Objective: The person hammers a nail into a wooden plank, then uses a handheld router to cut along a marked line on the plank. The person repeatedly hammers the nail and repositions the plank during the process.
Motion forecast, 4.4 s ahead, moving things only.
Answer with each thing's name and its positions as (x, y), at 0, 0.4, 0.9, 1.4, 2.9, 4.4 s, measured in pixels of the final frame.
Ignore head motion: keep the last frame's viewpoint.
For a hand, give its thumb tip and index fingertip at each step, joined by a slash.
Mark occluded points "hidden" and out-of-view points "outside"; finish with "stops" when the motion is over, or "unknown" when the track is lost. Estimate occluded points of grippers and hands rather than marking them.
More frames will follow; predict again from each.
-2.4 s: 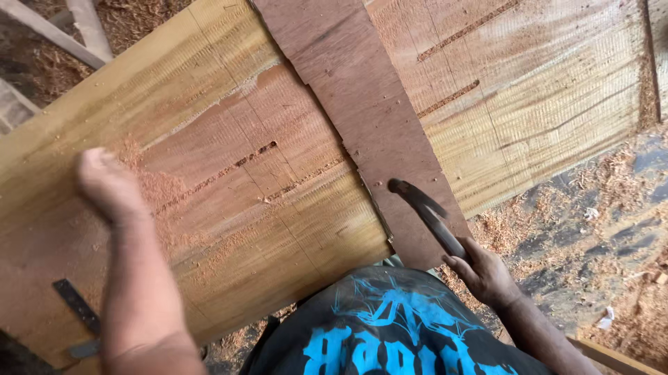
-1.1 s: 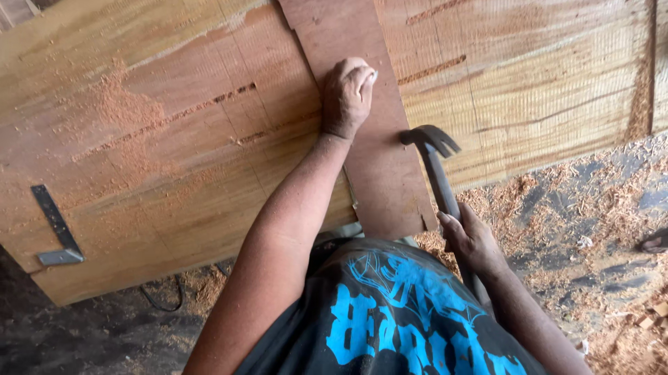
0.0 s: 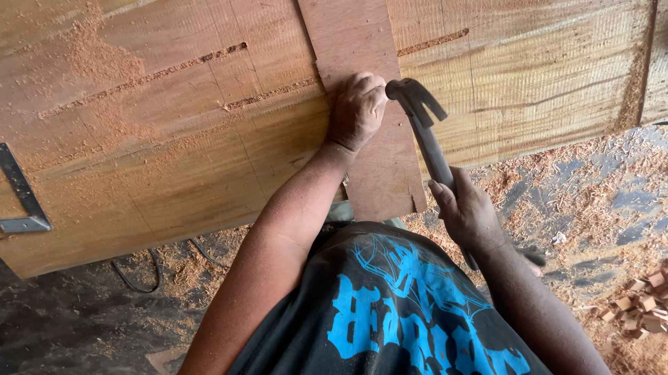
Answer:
claw hammer: (431, 149) (429, 149) (510, 92) (511, 104) stops
reddish-brown plywood strip: (355, 52) (355, 52) (355, 52) (339, 36) (322, 18) (321, 20)
left hand: (386, 92)/(385, 94) (387, 93)/(385, 96) (370, 101)/(379, 87) (329, 6)/outside outside outside
right hand: (433, 182)/(443, 178) (434, 179)/(442, 172) (493, 146)/(508, 137) (415, 179)/(411, 187) (394, 205)/(390, 213) (389, 212)/(387, 215)

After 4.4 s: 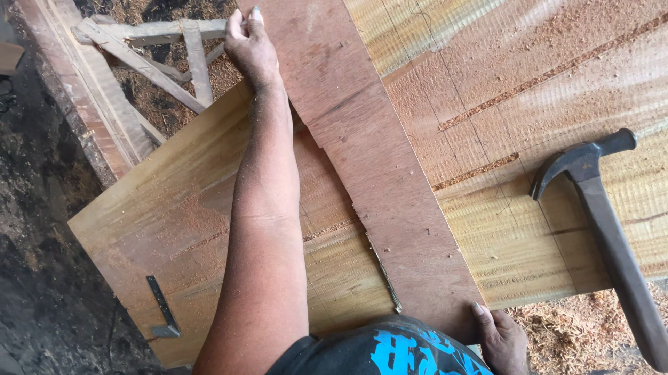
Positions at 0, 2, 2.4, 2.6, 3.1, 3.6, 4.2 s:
right hand: (477, 309)/(477, 310) (484, 302)/(482, 315) (485, 299)/(482, 311) (487, 301)/(483, 313) (489, 305)/(488, 315) (489, 305)/(487, 316) (490, 307)/(490, 320)

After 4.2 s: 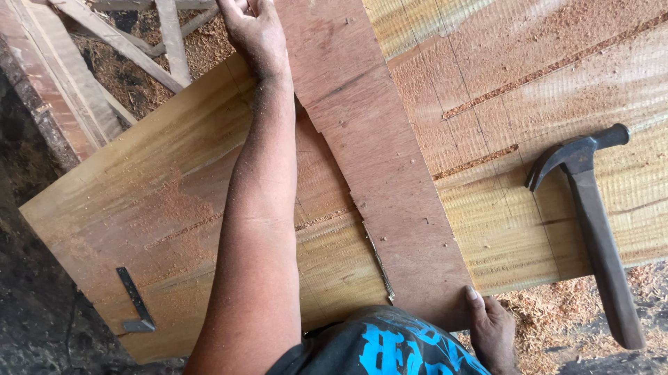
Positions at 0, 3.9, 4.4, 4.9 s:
claw hammer: (593, 214) hidden hidden (451, 13)
reddish-brown plywood strip: (364, 144) (382, 134) stops
left hand: outside (394, 76)/(342, 34) stops

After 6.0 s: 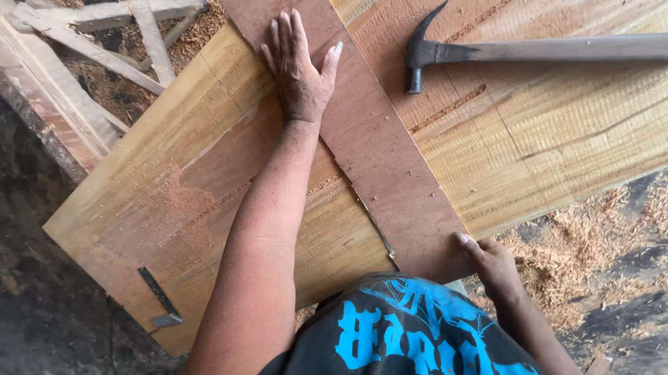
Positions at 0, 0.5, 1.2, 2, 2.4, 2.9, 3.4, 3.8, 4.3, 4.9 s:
left hand: (338, 42)/(288, 6) outside outside outside outside outside outside outside outside (333, 24)/(280, 4)
right hand: (462, 239)/(453, 251) (464, 238)/(467, 249) (468, 243)/(468, 259) (468, 244)/(468, 259) (464, 245)/(471, 259) (463, 245)/(467, 258) (464, 245)/(467, 260) (464, 245)/(468, 258) (463, 245)/(468, 261) (462, 242)/(467, 255)

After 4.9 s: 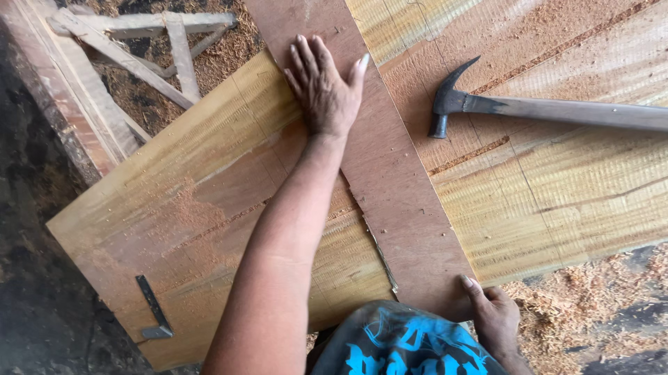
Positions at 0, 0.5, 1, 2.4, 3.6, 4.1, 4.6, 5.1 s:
claw hammer: (527, 108) (527, 108) (528, 156) (425, 29) (564, 147) stops
left hand: (360, 60)/(312, 36) (370, 53)/(316, 32) (376, 49)/(321, 31) (378, 48)/(323, 30) unknown
right hand: (467, 283)/(471, 296) (579, 226)/(609, 201) (550, 222)/(549, 207) (450, 90)/(466, 50) (496, 290)/(489, 297) (465, 278)/(462, 286) (470, 279)/(459, 279) (471, 280)/(462, 285)

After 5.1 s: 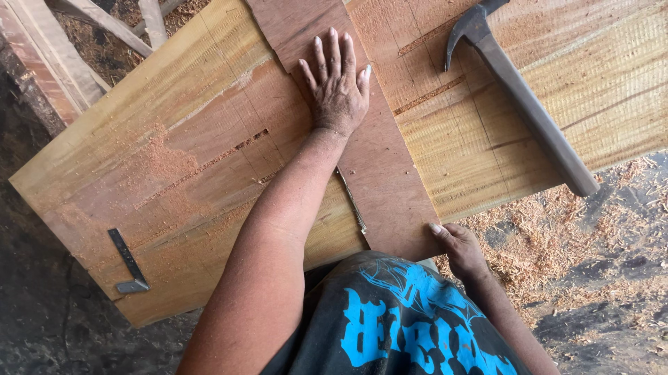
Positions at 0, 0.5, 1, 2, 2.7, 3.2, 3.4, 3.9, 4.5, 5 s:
claw hammer: (514, 85) (514, 85) (515, 82) (431, 182) (431, 190) (545, 223) outside outside outside outside
reddish-brown plywood strip: (348, 92) (348, 92) (349, 105) stops
left hand: (367, 69)/(344, 35) (367, 70)/(343, 35) (368, 62)/(345, 30) (381, 52)/(365, 28) (381, 57)/(360, 22) (369, 49)/(341, 17) (377, 89)/(352, 59) (381, 111)/(343, 88) (572, 183)/(539, 168) (607, 170)/(567, 159)
right hand: (436, 228)/(428, 235) (435, 226)/(426, 235) (534, 146)/(560, 140) (451, 241)/(461, 231) (444, 240)/(449, 231) (538, 276)/(541, 275) (624, 278)/(628, 284) outside outside outside

